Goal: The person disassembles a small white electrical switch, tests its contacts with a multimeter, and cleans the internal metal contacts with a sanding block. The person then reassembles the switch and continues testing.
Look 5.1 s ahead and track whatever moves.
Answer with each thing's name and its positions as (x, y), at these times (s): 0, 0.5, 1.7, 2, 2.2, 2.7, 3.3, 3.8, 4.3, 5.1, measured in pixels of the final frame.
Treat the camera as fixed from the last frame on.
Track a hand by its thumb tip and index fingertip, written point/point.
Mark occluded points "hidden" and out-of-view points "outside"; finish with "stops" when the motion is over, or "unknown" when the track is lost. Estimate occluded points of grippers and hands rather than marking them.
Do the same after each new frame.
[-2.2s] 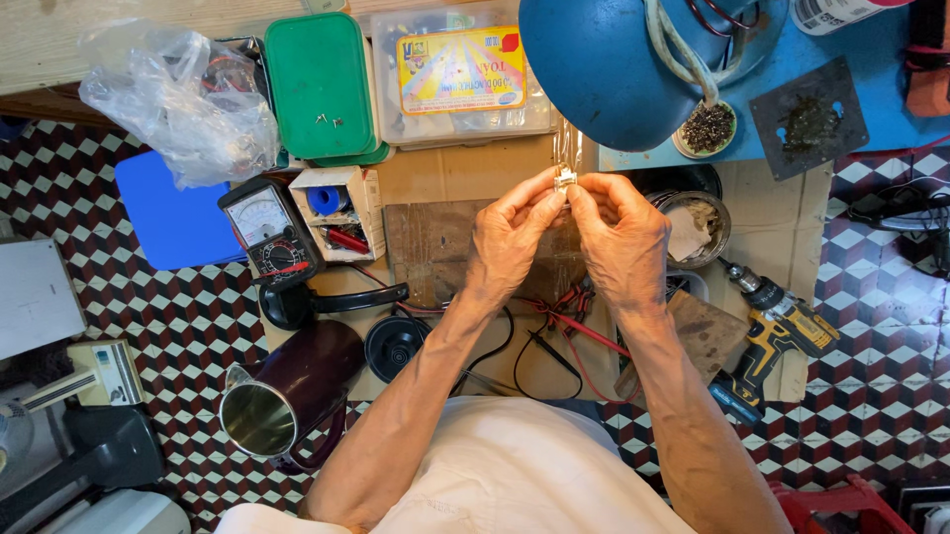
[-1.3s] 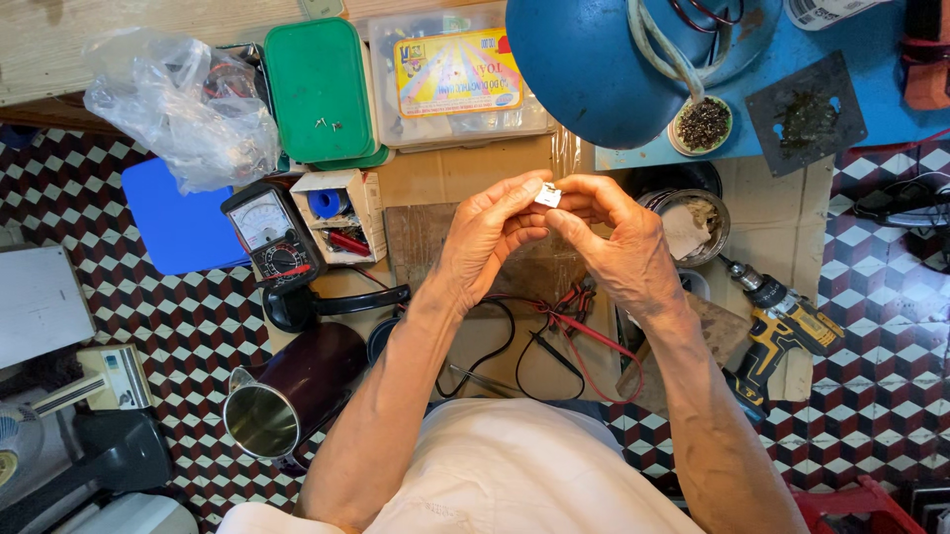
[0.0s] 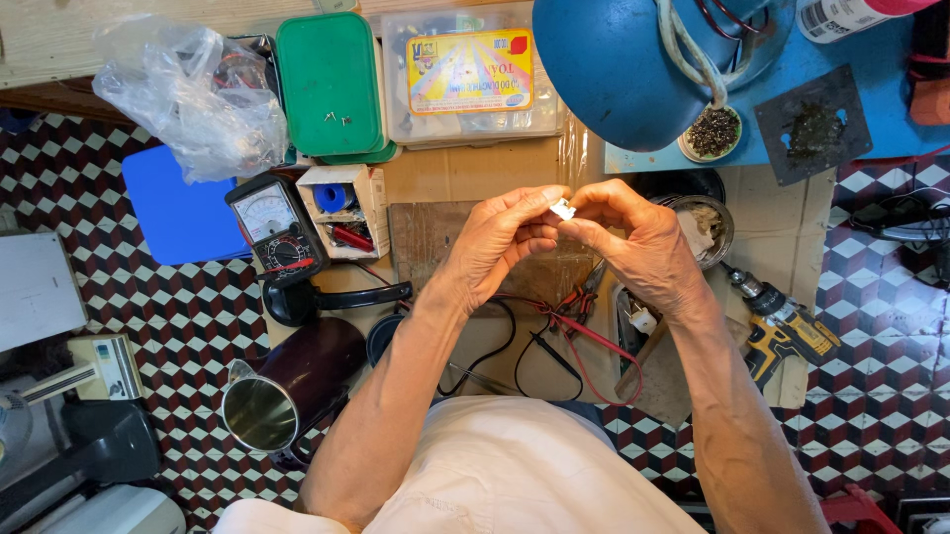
small white electrical switch: (563, 209) (563, 208) (532, 266) (525, 282) (522, 291) (494, 299) (389, 353) (387, 428) (458, 390) (493, 346)
red multimeter probe: (588, 334) (588, 334) (588, 334) (588, 334) (588, 334) (588, 334) (574, 299) (525, 336) (557, 358) (564, 396)
black multimeter probe: (552, 353) (552, 353) (552, 353) (552, 353) (552, 353) (552, 353) (552, 353) (541, 322) (546, 363) (530, 400)
left hand: (544, 192)/(562, 196) (544, 191)/(562, 195) (526, 281)/(534, 250) (526, 298)/(524, 263) (522, 306)/(516, 272) (494, 305)/(499, 288) (377, 362)/(381, 332) (372, 441)/(377, 408) (443, 402)/(451, 371) (478, 361)/(486, 332)
right hand: (570, 229)/(571, 205) (571, 227)/(574, 202) (550, 299)/(554, 255) (547, 312)/(549, 270) (545, 312)/(545, 275) (674, 370)/(659, 371) (583, 306)/(586, 295) (525, 346)/(535, 332) (554, 374)/(553, 354) (544, 416)/(540, 379)

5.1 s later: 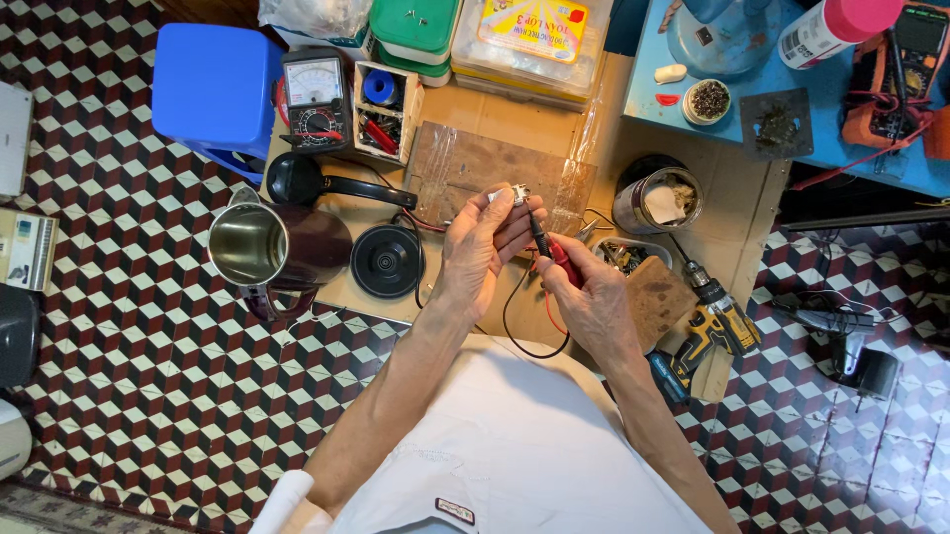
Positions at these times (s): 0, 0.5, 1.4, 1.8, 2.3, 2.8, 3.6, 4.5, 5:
small white electrical switch: (512, 196) (513, 190) (507, 201) (516, 223) (542, 221) (569, 221) (563, 210) (556, 207) (544, 207)
red multimeter probe: (561, 257) (558, 253) (560, 233) (558, 219) (573, 241) (584, 259) (584, 244) (579, 239) (570, 235)
black multimeter probe: (539, 234) (538, 231) (489, 274) (498, 273) (501, 301) (511, 278) (529, 237) (523, 232) (529, 245)
left hand: (500, 197)/(505, 191) (502, 191)/(505, 186) (521, 212)/(514, 192) (527, 237)/(525, 216) (527, 269)/(534, 271) (544, 314)/(545, 314) (550, 233)/(553, 226) (543, 231)/(546, 226) (540, 218)/(544, 224)
right hand: (543, 262)/(543, 239) (541, 258)/(541, 236) (566, 225)/(552, 210) (540, 216)/(534, 216) (554, 225)/(551, 233) (584, 226)/(574, 231) (581, 215)/(575, 224) (572, 211)/(567, 220) (559, 215)/(553, 217)

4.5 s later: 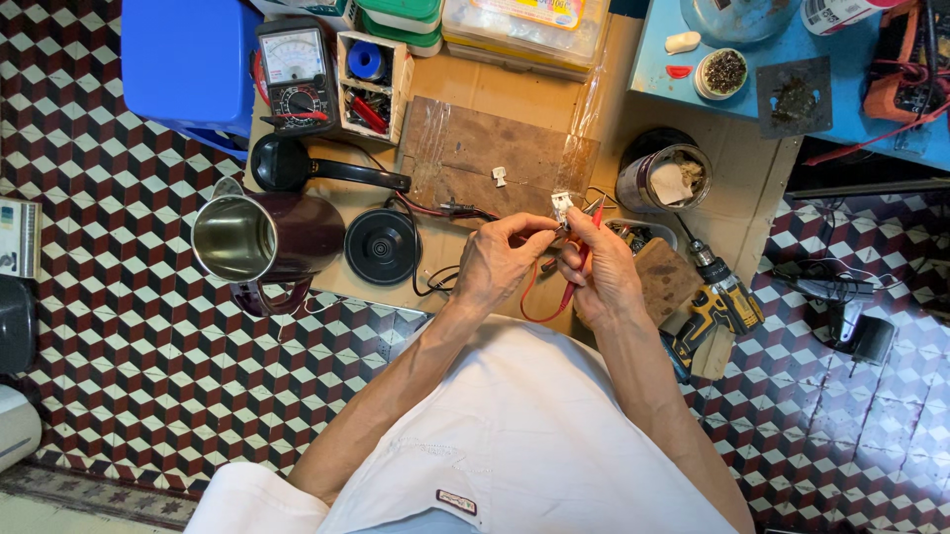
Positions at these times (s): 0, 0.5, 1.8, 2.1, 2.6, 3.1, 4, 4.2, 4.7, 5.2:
small white electrical switch: (563, 206) (549, 205) (509, 210) stops
red multimeter probe: (588, 245) (579, 239) (547, 265) (555, 268) (554, 261) (544, 257) (545, 260) (543, 260) (542, 262) (540, 268)
left hand: (548, 234)/(551, 227) (545, 218)/(548, 222) (511, 216)/(511, 226) stops
right hand: (580, 212)/(574, 220) (565, 216)/(559, 216) (540, 237)/(526, 223) (548, 238)/(533, 224) (548, 235)/(530, 221) (546, 235)/(534, 219) (548, 236)/(535, 218) (546, 236)/(534, 219) (546, 240)/(534, 222) (541, 243)/(531, 224)

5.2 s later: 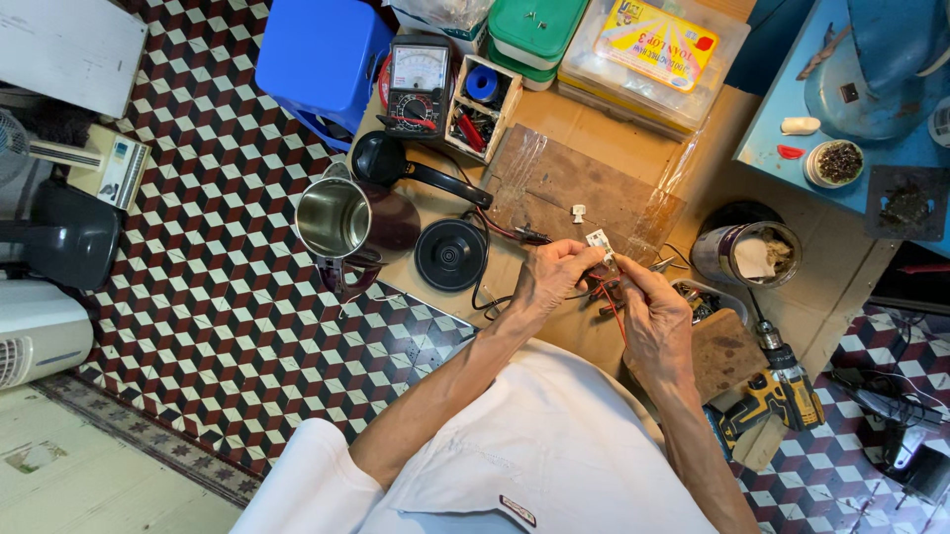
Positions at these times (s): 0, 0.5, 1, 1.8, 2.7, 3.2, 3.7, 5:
small white electrical switch: (600, 245) (601, 246) (622, 242) (677, 207) (752, 150) (747, 144) (738, 149) (710, 149)
red multimeter probe: (616, 304) (616, 299) (638, 293) (696, 261) (779, 198) (773, 209) (762, 207) (743, 187)
left hand: (599, 250)/(597, 261) (600, 252)/(597, 262) (596, 267)/(599, 266) (682, 217)/(701, 194) (761, 166)/(757, 128) (756, 158)/(747, 135) (747, 161)/(742, 137) (716, 160)/(722, 137)
right hand: (624, 280)/(617, 259) (626, 280)/(619, 261) (644, 274)/(631, 257) (705, 229)/(691, 210) (776, 155)/(755, 160) (778, 157)/(756, 148) (762, 168)/(739, 162) (751, 166)/(739, 158)

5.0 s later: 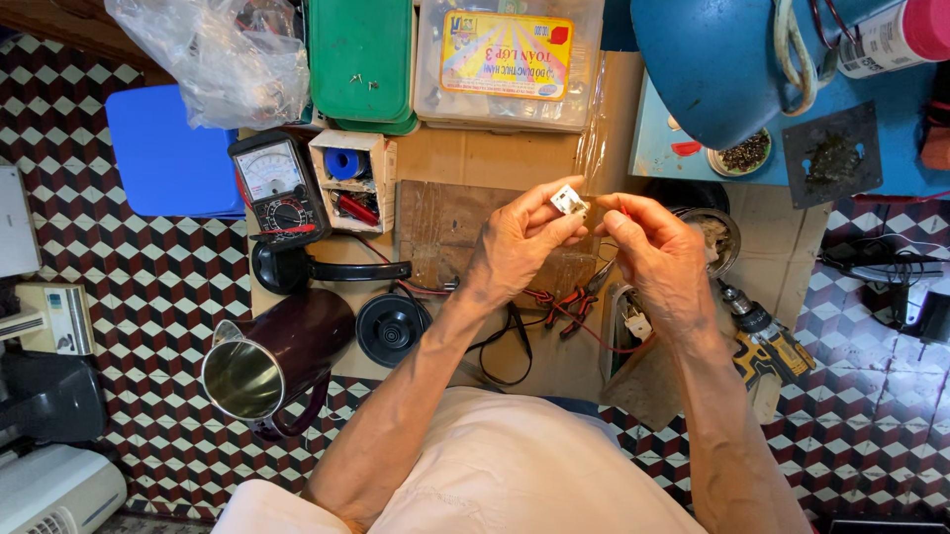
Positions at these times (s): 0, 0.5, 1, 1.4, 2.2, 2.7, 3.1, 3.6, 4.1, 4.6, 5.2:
small white electrical switch: (568, 202) (570, 209) (570, 218) (571, 215) (576, 224) (577, 225) (572, 219) (560, 220) stops
red multimeter probe: (612, 240) (609, 227) (609, 236) (612, 234) (610, 242) (611, 242) (614, 244) (602, 251) stops
left hand: (576, 218)/(580, 179) (573, 230)/(576, 203) (570, 235)/(570, 211) (567, 228)/(573, 222) (573, 238)/(575, 226) (574, 239)/(577, 227) (569, 230)/(573, 223) (562, 230)/(568, 226) stops
right hand: (611, 220)/(600, 204) (584, 227)/(584, 216) (585, 234)/(583, 228) (586, 230)/(583, 232) (589, 240)/(585, 237) (588, 239)/(584, 237) (590, 238)/(584, 233) (577, 244)/(579, 232) (575, 242)/(580, 236) stops

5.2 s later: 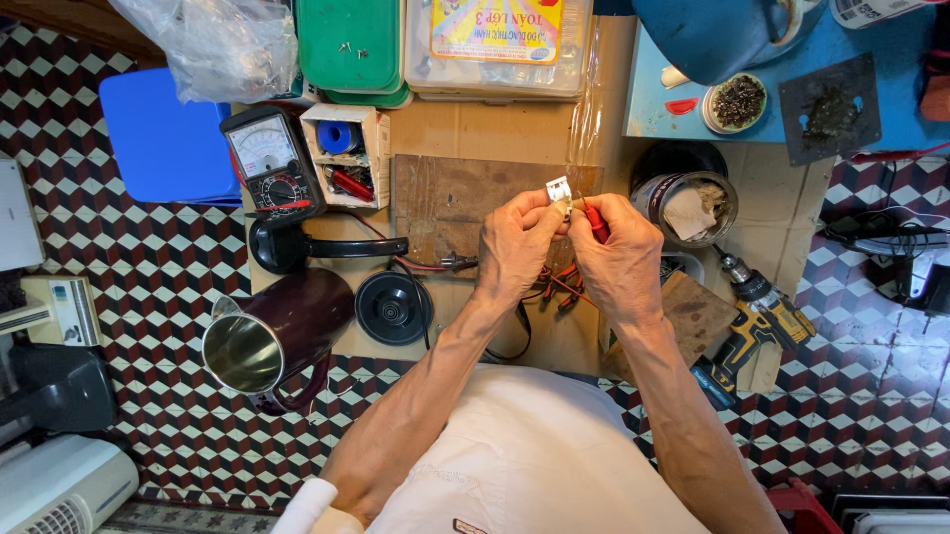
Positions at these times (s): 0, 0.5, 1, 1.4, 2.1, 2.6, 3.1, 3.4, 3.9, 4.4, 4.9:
small white electrical switch: (560, 194) (572, 189) (566, 191) (565, 192) (562, 192) (570, 196) (569, 201) (572, 202) (525, 194) (519, 223) (461, 290)
red multimeter probe: (597, 221) (610, 210) (610, 201) (609, 200) (606, 196) (612, 204) (606, 214) (606, 215) (574, 222) (584, 228) (584, 228)
left hand: (561, 204)/(560, 195) (571, 210)/(565, 188) (568, 208)/(559, 182) (567, 206)/(558, 181) (567, 207)/(553, 185) (569, 212)/(563, 182) (570, 218)/(564, 189) (570, 218)/(566, 192) (524, 210)/(523, 185) (511, 218)/(518, 208) (455, 284)/(456, 277)
right hand: (575, 213)/(580, 211) (584, 200)/(584, 191) (578, 195)/(578, 183) (579, 193)/(578, 189) (578, 191)/(573, 191) (583, 201)/(582, 190) (581, 209)/(582, 189) (583, 208)/(583, 188) (557, 223)/(577, 191) (637, 332)/(638, 321) (689, 302)/(690, 291)

